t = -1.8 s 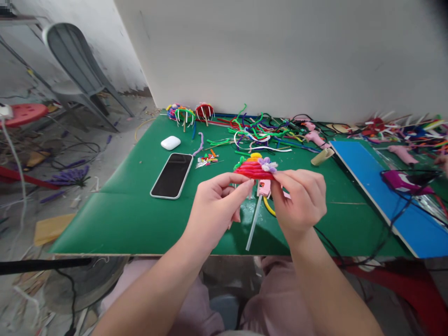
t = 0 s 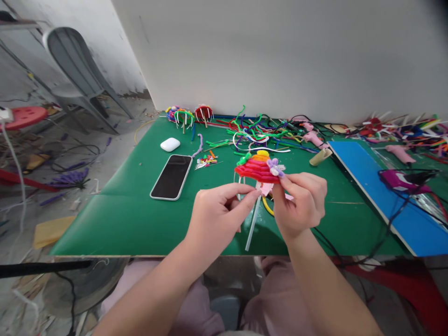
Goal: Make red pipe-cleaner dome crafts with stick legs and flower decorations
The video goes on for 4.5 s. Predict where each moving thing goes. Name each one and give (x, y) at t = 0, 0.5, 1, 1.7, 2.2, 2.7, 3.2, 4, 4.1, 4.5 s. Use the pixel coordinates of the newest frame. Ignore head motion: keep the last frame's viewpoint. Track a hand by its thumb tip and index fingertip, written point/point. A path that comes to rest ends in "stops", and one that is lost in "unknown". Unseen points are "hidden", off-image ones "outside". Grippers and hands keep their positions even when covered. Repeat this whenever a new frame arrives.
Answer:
red pipe-cleaner dome with flower: (259, 169) (258, 170) (255, 172) (226, 158) (224, 158) stops
pink hot glue gun: (265, 189) (265, 189) (265, 189) (265, 189) (267, 185) (271, 183) (291, 169) (272, 179) (276, 177) (290, 171)
scissors with red and yellow handles: (268, 204) (268, 204) (268, 204) (268, 204) (268, 204) (268, 204) (268, 204) (280, 189) (281, 189) (277, 177)
left hand: (259, 193)/(258, 200) (254, 191)/(252, 195) (239, 188)/(252, 177) (208, 168)/(213, 165) (205, 166)/(209, 165) stops
right hand: (276, 179)/(279, 182) (276, 178)/(278, 181) (270, 180)/(273, 183) (283, 177)/(283, 167) (273, 194)/(274, 190) (277, 189)/(278, 187) (289, 172)/(287, 171) (268, 182)/(261, 187) (270, 179)/(265, 183) (284, 168)/(279, 174)

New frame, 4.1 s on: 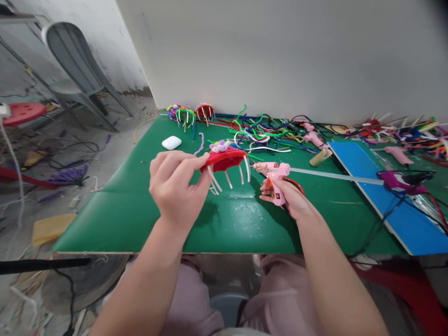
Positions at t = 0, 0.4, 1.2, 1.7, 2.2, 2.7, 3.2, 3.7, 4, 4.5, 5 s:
red pipe-cleaner dome with flower: (225, 157) (227, 158) (228, 157) (233, 160) (238, 166) (238, 167) (239, 168) (238, 167) (235, 165) (206, 151) (190, 148)
pink hot glue gun: (277, 176) (292, 171) (255, 226) (256, 225) (258, 223) (257, 222) (257, 222) (256, 222) (255, 230) (269, 181) (251, 190)
scissors with red and yellow handles: (282, 188) (278, 176) (283, 176) stops
left hand: (206, 164)/(209, 161) (208, 165)/(211, 162) (211, 169)/(216, 165) (215, 170)/(220, 167) (221, 170)/(222, 170) (221, 170)/(224, 171) (222, 170)/(224, 171) (222, 170)/(223, 171) (216, 167)/(218, 168) (188, 154)/(188, 156) (173, 150)/(172, 153)
right hand: (271, 178)/(266, 182) (284, 167)/(280, 174) (257, 218)/(255, 215) (261, 217)/(258, 216) (262, 216)/(260, 217) (262, 215)/(260, 214) (262, 215)/(259, 214) (261, 216)/(258, 215) (261, 221)/(258, 219) (271, 194)/(273, 183) (260, 197)/(262, 184)

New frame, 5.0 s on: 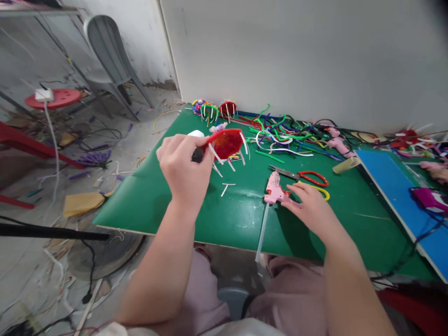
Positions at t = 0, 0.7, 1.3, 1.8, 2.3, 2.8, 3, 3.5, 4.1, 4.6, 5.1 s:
red pipe-cleaner dome with flower: (225, 142) (226, 141) (251, 146) (269, 161) (273, 164) (275, 165) stops
short white stick leg: (229, 184) (227, 179) (281, 172) (284, 178) (287, 181) (289, 183) (289, 183) (289, 183) hidden hidden hidden
left hand: (210, 142)/(209, 146) (209, 143)/(211, 144) (233, 156)/(240, 155) (250, 171)/(260, 171) (254, 175)/(267, 173) (255, 175)/(270, 176) (257, 177)/(271, 176) (258, 176)/(267, 176) (258, 176)/(271, 175) (258, 176)/(269, 176) (255, 176)/(266, 173)
right hand: (280, 198)/(283, 185) (232, 180)/(229, 182) (281, 180)/(280, 178) (280, 186)/(277, 186) (285, 185)/(282, 190) (285, 183)/(282, 193) (286, 183)/(283, 192) (285, 183)/(283, 192) (287, 183)/(285, 192) (287, 183)/(286, 193) (288, 183)/(285, 185)

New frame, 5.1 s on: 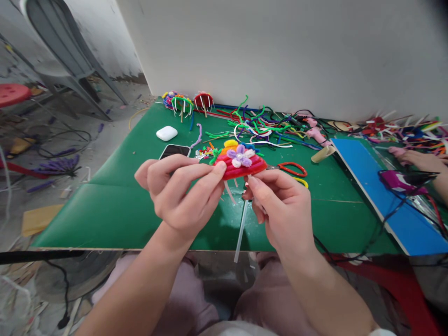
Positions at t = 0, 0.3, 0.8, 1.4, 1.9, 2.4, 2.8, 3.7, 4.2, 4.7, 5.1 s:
red pipe-cleaner dome with flower: (238, 161) (238, 161) (238, 161) (240, 161) (239, 160) (239, 161) (239, 161) (229, 161) (233, 165) (242, 161) (263, 146)
left hand: (219, 175)/(227, 170) (220, 176)/(228, 170) (221, 176)/(230, 170) (220, 176)/(229, 171) (221, 174)/(229, 169) (220, 175)/(229, 170) (218, 175)/(228, 169) (204, 166)/(208, 166) (210, 171)/(219, 175) (219, 168)/(229, 163) (235, 167)/(238, 159)
right hand: (250, 179)/(248, 182) (251, 178)/(249, 181) (251, 178)/(250, 185) (250, 177)/(248, 183) (248, 177)/(246, 178) (250, 177)/(246, 180) (249, 177)/(246, 180) (274, 160)/(265, 171) (261, 167)/(273, 195) (264, 166)/(283, 194) (283, 152)/(294, 175)

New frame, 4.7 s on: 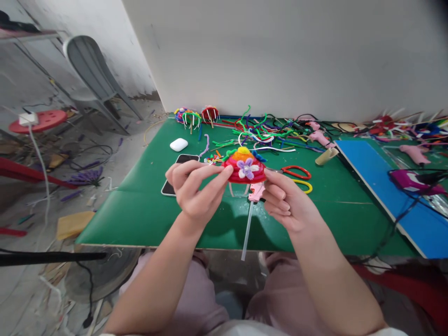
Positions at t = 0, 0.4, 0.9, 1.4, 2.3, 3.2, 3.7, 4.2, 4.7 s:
red pipe-cleaner dome with flower: (244, 167) (262, 153) (253, 156) (253, 156) (254, 156) (251, 159) (254, 157) (251, 159) (250, 159)
left hand: (225, 173)/(232, 169) (238, 172)/(241, 165) (258, 173)/(255, 174) (257, 175)/(255, 176) (259, 176)/(254, 176) (257, 177)/(254, 180) stops
right hand: (263, 170)/(280, 194) (280, 157)/(291, 177) (271, 161)/(283, 184) (270, 162)/(279, 180) (272, 162)/(282, 181) (271, 164)/(282, 185) (275, 164)/(285, 185) (272, 164)/(283, 187) (271, 164)/(281, 185)

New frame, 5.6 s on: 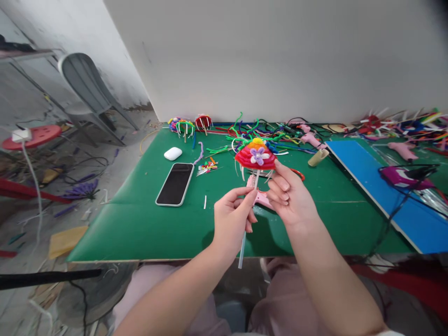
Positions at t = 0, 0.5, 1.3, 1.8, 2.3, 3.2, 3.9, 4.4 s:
red pipe-cleaner dome with flower: (255, 156) (252, 160) (237, 169) (231, 177) (235, 188) (216, 181) (181, 167) (176, 178)
left hand: (256, 190)/(254, 192) (223, 178)/(225, 170) (222, 181)/(227, 173) (223, 177)/(219, 176) (229, 186)/(224, 185) (209, 177)/(203, 179) (171, 168)/(170, 171) (165, 177)/(162, 179)
right hand: (275, 157)/(284, 178) (271, 160)/(282, 181) (253, 171)/(259, 187) (263, 171)/(260, 171) (246, 182)/(247, 185) (256, 187)/(257, 185) (211, 211)/(209, 196) (204, 205)/(205, 197)

